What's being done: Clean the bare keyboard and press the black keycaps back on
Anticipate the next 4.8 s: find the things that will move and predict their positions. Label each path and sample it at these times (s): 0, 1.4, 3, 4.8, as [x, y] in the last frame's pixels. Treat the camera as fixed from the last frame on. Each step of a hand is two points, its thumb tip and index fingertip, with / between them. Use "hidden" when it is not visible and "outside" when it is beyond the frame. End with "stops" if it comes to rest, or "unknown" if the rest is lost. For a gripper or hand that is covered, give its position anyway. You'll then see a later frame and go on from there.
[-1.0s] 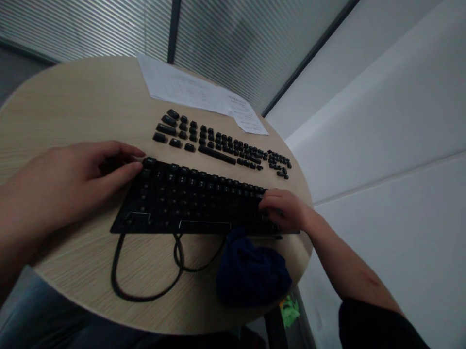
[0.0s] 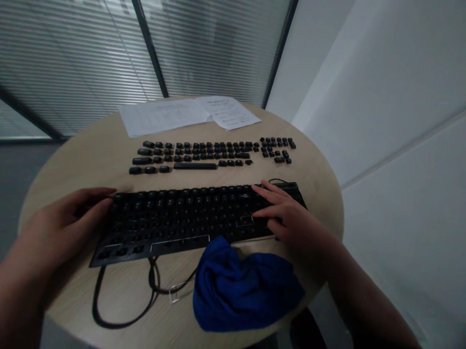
left hand: [109, 201]/[111, 197] [105, 207]/[121, 199] [100, 209]/[122, 202] [121, 215]/[135, 196]
right hand: [269, 220]/[251, 220] [249, 216]/[244, 216] [247, 209]/[246, 207] [266, 141]/[265, 140]

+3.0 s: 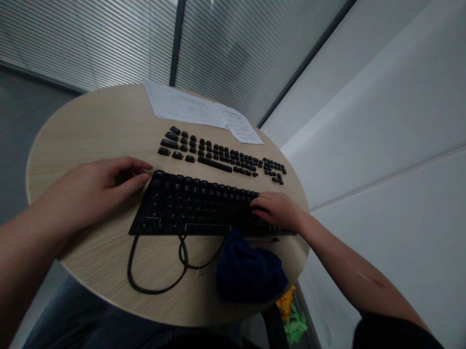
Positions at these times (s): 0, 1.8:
left hand: [151, 177]/[150, 175] [146, 188]/[158, 174]
right hand: [256, 211]/[252, 210] [274, 163]/[272, 162]

